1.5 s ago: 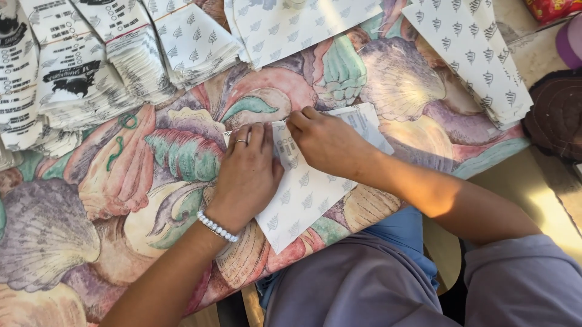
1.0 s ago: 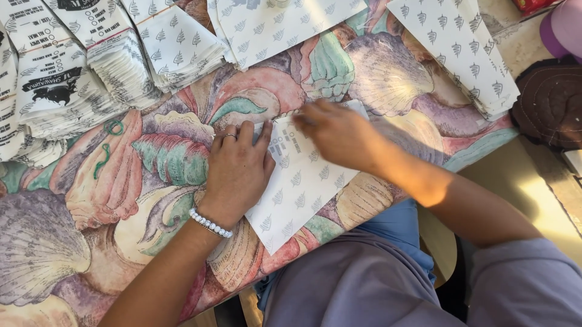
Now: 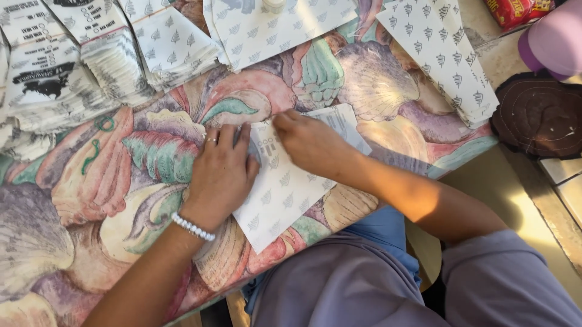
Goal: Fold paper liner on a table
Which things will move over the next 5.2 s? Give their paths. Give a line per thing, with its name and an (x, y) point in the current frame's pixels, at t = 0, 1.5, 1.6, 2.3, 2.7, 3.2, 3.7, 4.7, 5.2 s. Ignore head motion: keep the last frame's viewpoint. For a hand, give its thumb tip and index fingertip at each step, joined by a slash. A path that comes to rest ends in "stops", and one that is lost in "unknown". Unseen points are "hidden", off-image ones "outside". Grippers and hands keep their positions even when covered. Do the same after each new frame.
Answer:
white leaf-print paper liner: (286, 174) (297, 167) (294, 166) (299, 160) (306, 156) (283, 63) (296, 68) (326, 147) (326, 142)
left hand: (252, 155)/(247, 126) (304, 129)/(304, 107) (325, 136)/(317, 103) (316, 124)/(302, 104) (315, 116)/(305, 97) (269, 81)/(242, 67) (267, 97)/(266, 89) (252, 149)/(256, 138) (250, 151)/(255, 146)
right hand: (288, 138)/(283, 136) (374, 101)/(366, 92) (390, 103)/(376, 95) (385, 106)/(394, 79) (380, 110)/(393, 77) (318, 88)/(321, 47) (330, 85)/(334, 76) (313, 122)/(296, 93) (304, 217)/(300, 199)

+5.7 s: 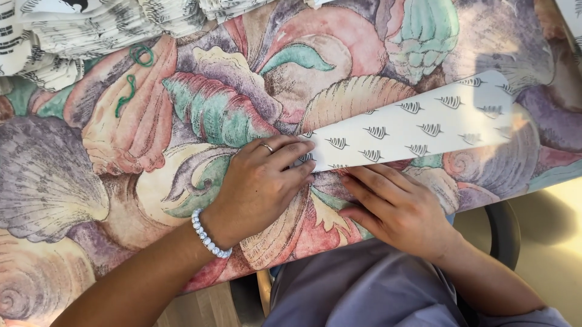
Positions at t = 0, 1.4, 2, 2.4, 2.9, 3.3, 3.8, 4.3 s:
white leaf-print paper liner: (405, 129) (388, 128) (386, 126) (385, 125) (376, 131) (374, 132) (374, 131) (379, 129)
left hand: (309, 173)/(314, 165) (303, 180)/(314, 166) (305, 178)/(316, 167) (303, 180)/(316, 168) (298, 182)/(313, 168) (294, 180)/(320, 162) (296, 177)/(320, 161) (309, 179)/(321, 166)
right hand: (341, 208)/(343, 182) (361, 170)/(355, 161) (351, 162)/(345, 163) (371, 159)/(362, 160) (434, 145)/(423, 148) (465, 137)/(440, 145) (469, 138)/(444, 145) (390, 167)/(381, 156)

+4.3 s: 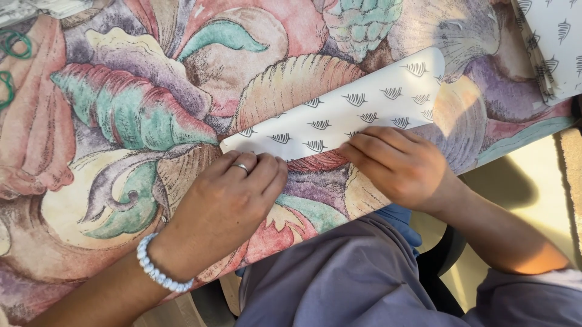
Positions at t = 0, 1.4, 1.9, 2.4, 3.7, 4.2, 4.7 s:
white leaf-print paper liner: (338, 118) (330, 115) (329, 116) (331, 115) (328, 109) (328, 113) (321, 113)
left hand: (265, 182)/(278, 165) (240, 181)/(287, 142) (250, 182)/(292, 144) (247, 180)/(289, 147) (252, 180)/(291, 142) (247, 179)/(291, 147) (237, 175)/(297, 152)
right hand: (353, 159)/(343, 147) (377, 139)/(364, 134) (378, 136)/(369, 135) (426, 119)/(403, 125) (322, 129)/(303, 111) (407, 64)/(379, 74) (375, 135)/(359, 130)

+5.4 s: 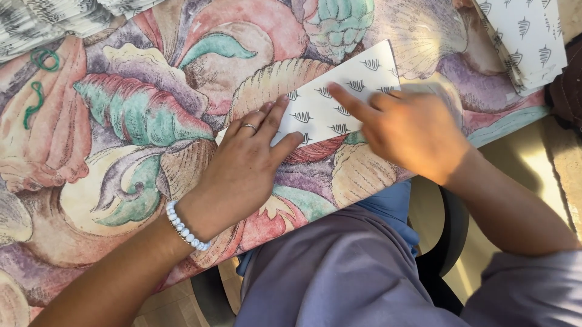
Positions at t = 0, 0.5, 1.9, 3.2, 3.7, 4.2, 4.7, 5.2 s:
white leaf-print paper liner: (320, 104) (327, 101) (328, 118) (381, 159) outside outside outside outside
left hand: (260, 162)/(301, 133) (285, 165)/(296, 139) (284, 173)/(263, 144) (287, 177)/(283, 184) (437, 38)/(423, 35) (333, 16)/(323, 22) outside outside
right hand: (369, 114)/(332, 88) (437, 50)/(402, 47) (424, 167)/(434, 173) (476, 127)/(459, 137) outside outside outside outside

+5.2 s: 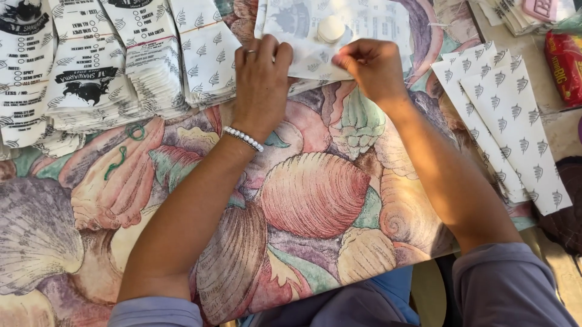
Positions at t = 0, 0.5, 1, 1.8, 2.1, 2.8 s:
white leaf-print paper liner: (332, 38) (341, 42) (336, 40) (327, 44) (330, 48) (327, 64)
left hand: (281, 67)/(286, 60) (301, 65)/(300, 65) (330, 76)/(309, 53) (294, 84)/(297, 92) (310, 75)/(316, 61) (307, 65)/(307, 61)
right hand: (332, 58)/(335, 60) (317, 74)/(319, 69) (316, 70)/(322, 67) (323, 64)/(322, 57) (322, 73)/(324, 67) (322, 55)/(347, 5)

